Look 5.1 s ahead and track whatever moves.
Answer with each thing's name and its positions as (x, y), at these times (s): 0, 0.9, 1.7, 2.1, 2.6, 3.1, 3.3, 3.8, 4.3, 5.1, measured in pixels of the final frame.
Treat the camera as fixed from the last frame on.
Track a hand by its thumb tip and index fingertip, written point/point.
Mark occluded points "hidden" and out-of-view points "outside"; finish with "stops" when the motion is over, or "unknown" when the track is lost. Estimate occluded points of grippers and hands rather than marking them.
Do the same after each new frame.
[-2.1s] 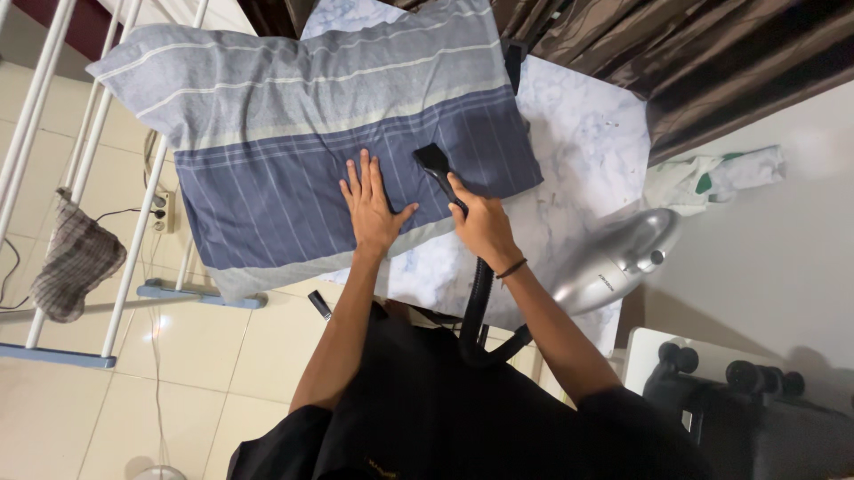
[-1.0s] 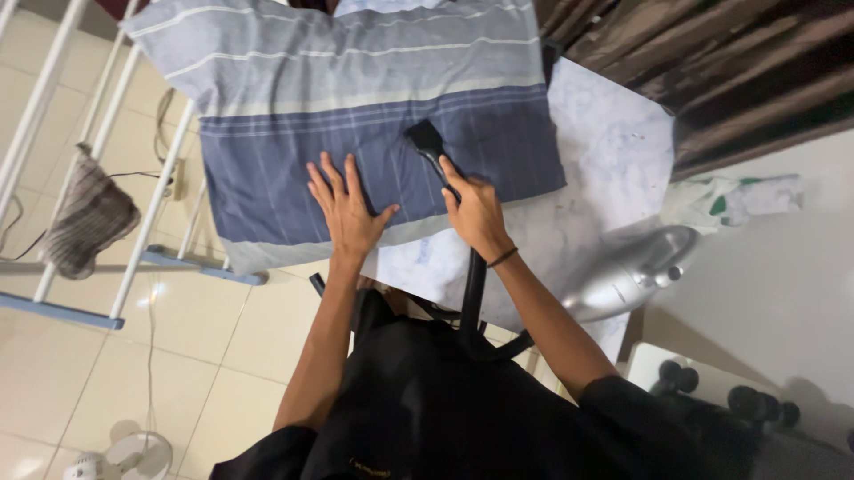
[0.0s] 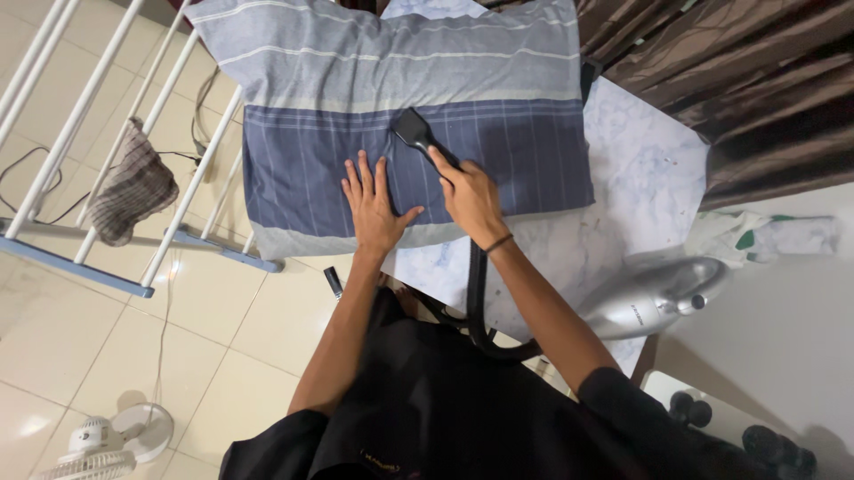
black vacuum nozzle with hose: (428, 148) (373, 156) (406, 135) (437, 129) (432, 143) (465, 155) (474, 166) (499, 152) (503, 167) (518, 179)
left hand: (422, 211)/(380, 158) (418, 208)/(374, 158) (406, 199)/(375, 147) (403, 187)/(373, 130) (409, 185)/(399, 113) (407, 190)/(416, 119) (406, 191)/(422, 127) (411, 192)/(406, 133) (445, 198)/(460, 169) (431, 213)/(452, 183)
right hand: (443, 181)/(433, 147) (391, 179)/(378, 142) (414, 163)/(413, 124) (434, 154)/(446, 120) (427, 165)/(443, 137) (458, 176)/(476, 154) (470, 183)/(486, 159) (494, 164)/(509, 143) (497, 179)/(513, 159) (515, 196)/(525, 179)

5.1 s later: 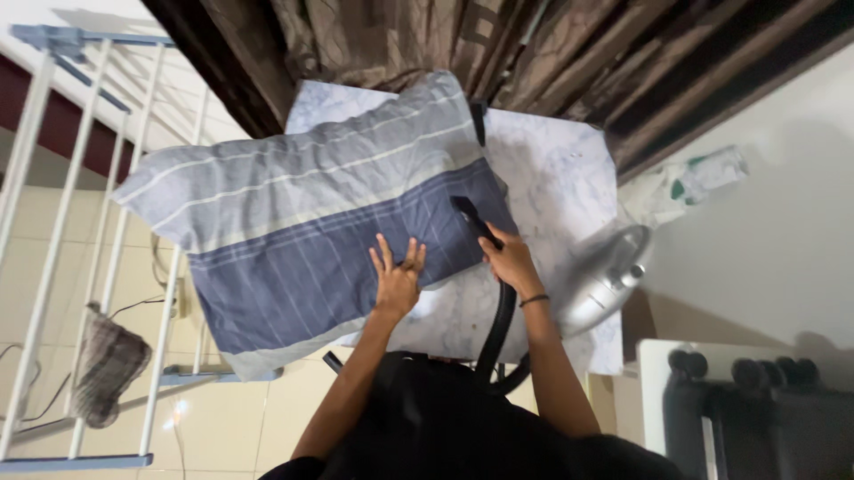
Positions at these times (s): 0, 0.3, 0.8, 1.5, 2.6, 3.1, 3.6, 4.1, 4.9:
black vacuum nozzle with hose: (479, 224) (452, 200) (448, 195) (407, 192) (382, 186) (383, 244) (339, 208) (441, 219) (479, 211)
left hand: (414, 277)/(423, 245) (417, 273)/(428, 248) (423, 265)/(418, 239) (395, 248)/(348, 205) (402, 251)/(361, 208) (338, 257)/(281, 219) (333, 248)/(285, 211) (332, 248)/(283, 213) (432, 255)/(399, 207)
right hand: (481, 240)/(485, 221) (450, 213)/(457, 189) (451, 210)/(457, 185) (409, 208)/(413, 180) (387, 205)/(388, 175) (389, 267)/(391, 235) (347, 228)/(343, 193) (437, 238)/(451, 215) (481, 228)/(488, 208)

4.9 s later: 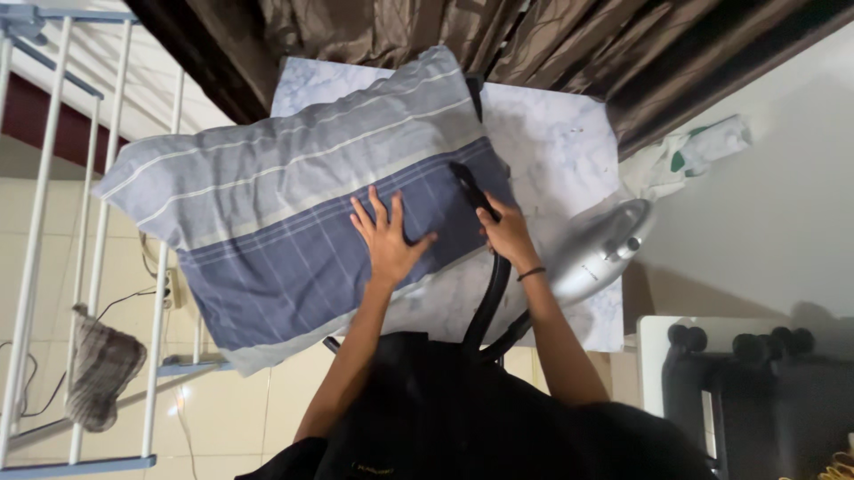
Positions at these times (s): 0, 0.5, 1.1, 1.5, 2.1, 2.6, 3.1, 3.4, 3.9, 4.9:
blue and grey striped pillow: (320, 207) (320, 207) (320, 207) (320, 207) (339, 218) (347, 214) (363, 186) (356, 190) (356, 185) (323, 129)
black vacuum nozzle with hose: (475, 195) (478, 177) (478, 189) (481, 205) (507, 199) (505, 207) (501, 214) (513, 200) (510, 197) (488, 211)
left hand: (429, 240)/(394, 193) (436, 252)/(410, 198) (430, 249)/(405, 196) (419, 235)/(411, 201) (399, 270)/(404, 255) (330, 259)/(276, 241) (388, 210)/(369, 184) (439, 252)/(423, 217) (391, 252)/(372, 238) (305, 184)/(284, 157)
right hand: (478, 212)/(484, 192) (475, 192)/(485, 167) (478, 210)/(487, 184) (481, 224)/(492, 198) (495, 218)/(512, 196) (484, 224)/(503, 221) (480, 231)/(495, 230) (495, 222)/(508, 215) (492, 222)/(506, 209) (468, 238)/(475, 234)

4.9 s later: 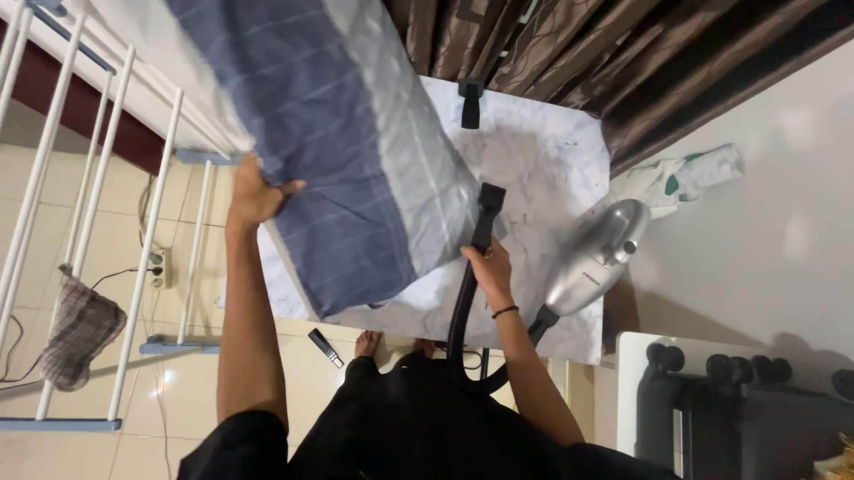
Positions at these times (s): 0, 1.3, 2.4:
blue and grey striped pillow: (320, 133) (314, 180) (305, 177)
black vacuum nozzle with hose: (484, 223) (429, 246) (399, 235)
left hand: (299, 189)/(278, 160) (353, 284)/(338, 245) (379, 273)/(325, 223)
right hand: (463, 250)/(471, 245) (433, 273)/(437, 242) (402, 256)/(406, 221)

